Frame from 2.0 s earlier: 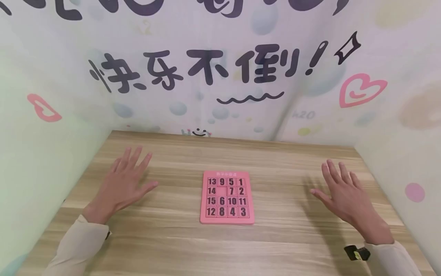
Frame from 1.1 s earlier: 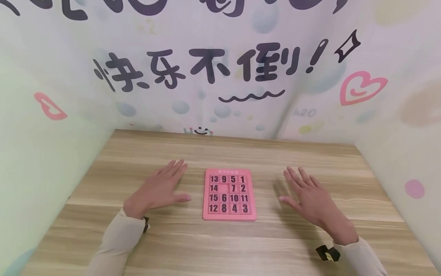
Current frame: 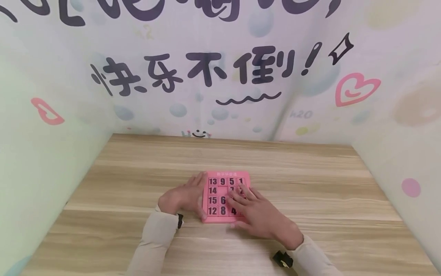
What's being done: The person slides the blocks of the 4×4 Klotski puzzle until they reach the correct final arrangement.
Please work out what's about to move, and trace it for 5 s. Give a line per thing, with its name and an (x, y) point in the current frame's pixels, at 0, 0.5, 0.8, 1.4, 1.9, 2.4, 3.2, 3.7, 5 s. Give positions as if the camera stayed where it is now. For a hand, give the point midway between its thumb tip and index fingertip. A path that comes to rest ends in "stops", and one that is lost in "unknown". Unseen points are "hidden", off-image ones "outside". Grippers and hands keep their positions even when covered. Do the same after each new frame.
pink number 6 tile: (223, 200) (222, 200) (222, 200) (222, 199) (221, 197) (222, 192) stops
pink number 10 tile: (233, 200) (233, 200) (233, 200) (233, 200) (233, 200) (233, 200) (233, 200) (231, 199) (222, 199)
right hand: (227, 210) (218, 215) unknown

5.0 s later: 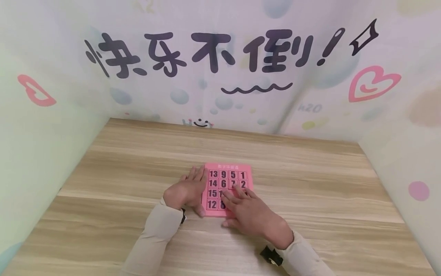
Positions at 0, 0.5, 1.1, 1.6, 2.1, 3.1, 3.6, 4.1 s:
pink number 11 tile: hidden hidden (244, 195) (240, 194) (236, 194) stops
right hand: (220, 209) (237, 205) (244, 209) unknown

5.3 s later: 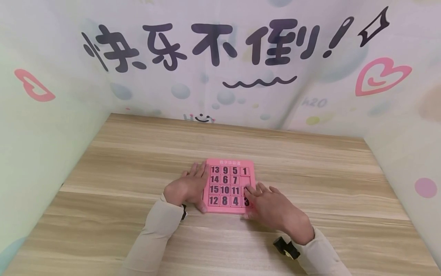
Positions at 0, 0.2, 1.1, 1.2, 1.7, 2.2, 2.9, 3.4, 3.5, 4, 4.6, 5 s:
pink number 2 tile: (246, 190) (246, 190) (246, 188) (246, 187) (245, 183) stops
pink number 3 tile: (247, 202) (247, 202) (247, 202) (247, 202) (247, 202) (247, 202) (246, 201) (246, 199) (246, 198) (246, 194) stops
right hand: (242, 203) (242, 205) (242, 203) (241, 202) (241, 198) (242, 194) (242, 214) (244, 217) (243, 216) (243, 210) (243, 206) (238, 210)

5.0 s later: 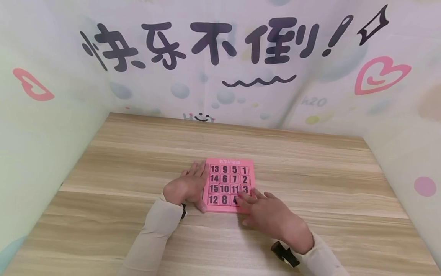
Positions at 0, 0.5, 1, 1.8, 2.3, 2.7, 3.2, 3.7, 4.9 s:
pink number 4 tile: (235, 200) (237, 200) (241, 200) (246, 201) hidden hidden hidden hidden (246, 200)
pink number 8 tile: (225, 199) (225, 199) (225, 199) (225, 199) (225, 200) (226, 200) (231, 200) (235, 200) hidden
right hand: (237, 209) (233, 215) (237, 215) (243, 215) (221, 213) (221, 214) (226, 213) (231, 213) unknown

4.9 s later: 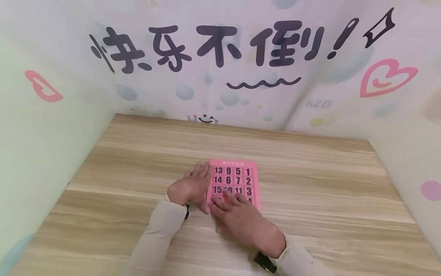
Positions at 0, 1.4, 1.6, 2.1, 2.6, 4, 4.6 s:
pink number 15 tile: (217, 190) (217, 190) (217, 190) (217, 190) (217, 192) (217, 200) (217, 200)

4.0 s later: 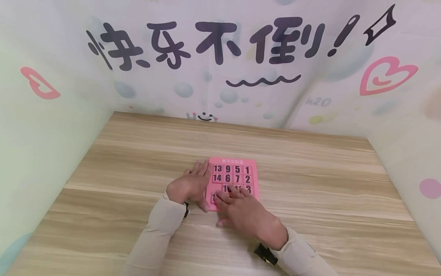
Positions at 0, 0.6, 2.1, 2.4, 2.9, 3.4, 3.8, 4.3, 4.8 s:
pink number 14 tile: (217, 178) (217, 178) (217, 182) (217, 184) (217, 188) stops
right hand: (215, 212) (215, 211) (214, 197) (214, 199) (215, 201) (214, 200) (218, 187) (214, 181) unknown

